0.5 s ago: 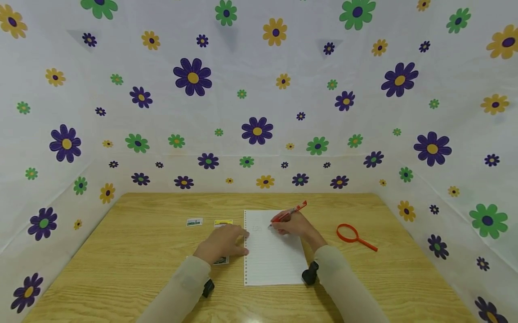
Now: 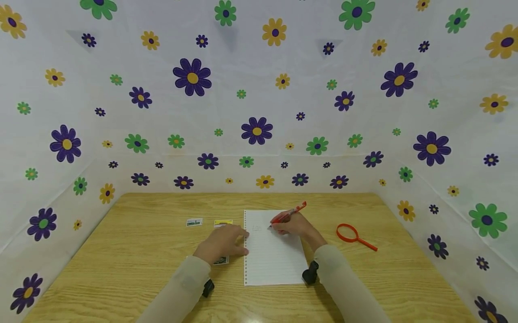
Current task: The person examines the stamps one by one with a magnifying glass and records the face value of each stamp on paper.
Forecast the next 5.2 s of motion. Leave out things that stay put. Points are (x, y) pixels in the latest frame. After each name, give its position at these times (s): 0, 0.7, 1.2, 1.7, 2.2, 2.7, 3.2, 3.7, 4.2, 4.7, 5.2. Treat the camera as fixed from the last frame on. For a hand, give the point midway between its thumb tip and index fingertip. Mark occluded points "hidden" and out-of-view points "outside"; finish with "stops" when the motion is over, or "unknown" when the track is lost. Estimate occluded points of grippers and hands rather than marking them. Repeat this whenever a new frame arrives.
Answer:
red pen: (288, 214) (288, 214) (288, 214) (287, 213) (290, 212) (290, 214) (289, 213) (291, 213) (300, 217) (311, 235) (323, 239)
right hand: (274, 222) (274, 221) (274, 222) (274, 222) (276, 220) (276, 221) (275, 221) (277, 221) (289, 220) (308, 221) (319, 223)

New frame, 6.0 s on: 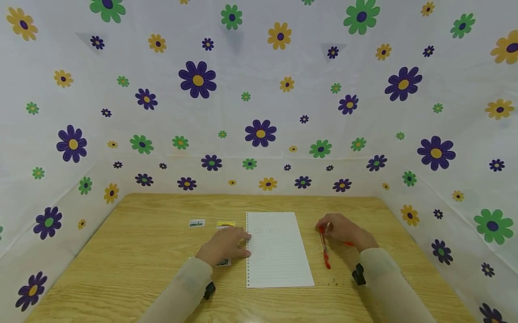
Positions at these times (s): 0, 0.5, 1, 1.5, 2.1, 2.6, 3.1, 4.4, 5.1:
left hand: (253, 244) (253, 245) (252, 245) (253, 243) (242, 234) (227, 237) (225, 238) (222, 241) (221, 241)
right hand: (319, 230) (319, 232) (318, 226) (316, 221) (321, 220) (333, 222) (340, 226) (353, 230) (360, 234)

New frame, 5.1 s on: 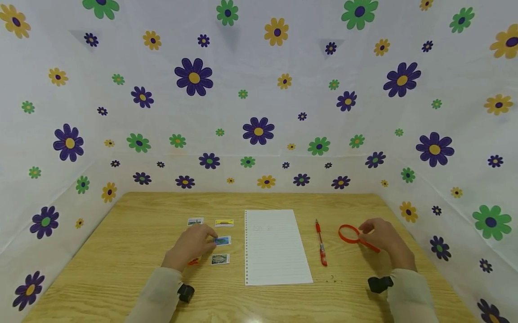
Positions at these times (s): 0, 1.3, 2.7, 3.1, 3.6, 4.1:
red magnifying glass: (356, 238) (355, 237) (314, 226) (299, 224) (284, 224) (272, 225)
right hand: (359, 232) (360, 238) (319, 226) (305, 225) (290, 225) (279, 225)

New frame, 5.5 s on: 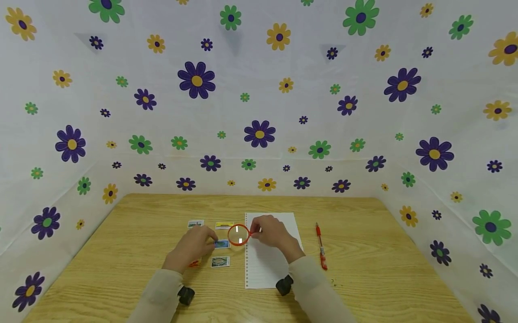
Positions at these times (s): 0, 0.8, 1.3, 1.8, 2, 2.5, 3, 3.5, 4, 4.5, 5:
red magnifying glass: (246, 233) (238, 239) (237, 240) (237, 241) (238, 242) (237, 242) (244, 237) (266, 230) (285, 225) (301, 224) (322, 224)
right hand: (254, 233) (246, 238) (245, 238) (245, 239) (245, 240) (245, 240) (251, 236) (272, 230) (291, 226) (306, 224) (327, 226)

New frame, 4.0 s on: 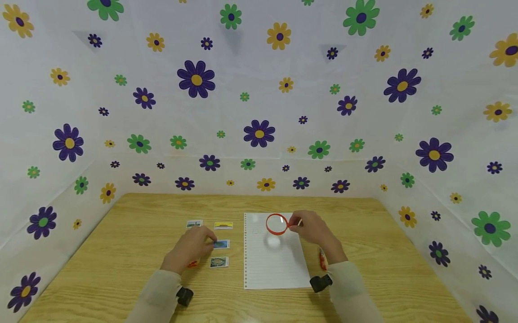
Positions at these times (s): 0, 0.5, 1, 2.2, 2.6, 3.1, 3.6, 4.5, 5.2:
red magnifying glass: (284, 225) (300, 221) (319, 223) (340, 229) (343, 232) (344, 234) (345, 235) (352, 239) (352, 242)
right hand: (290, 226) (305, 225) (326, 226) (347, 233) (350, 235) (352, 236) (352, 236) (357, 240) (358, 242)

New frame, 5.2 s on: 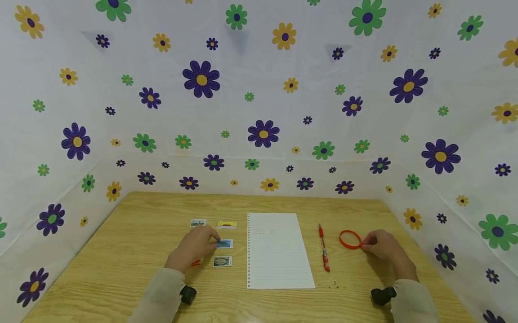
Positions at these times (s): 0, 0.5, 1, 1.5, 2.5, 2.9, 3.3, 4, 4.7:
red magnifying glass: (357, 243) (357, 244) (357, 244) (358, 244) (369, 250) stops
left hand: (221, 242) (221, 241) (222, 241) (221, 242) (230, 236) (244, 237) (250, 240) stops
right hand: (362, 243) (362, 245) (362, 245) (362, 245) (345, 230) (330, 231) (323, 233) (320, 236) (321, 237)

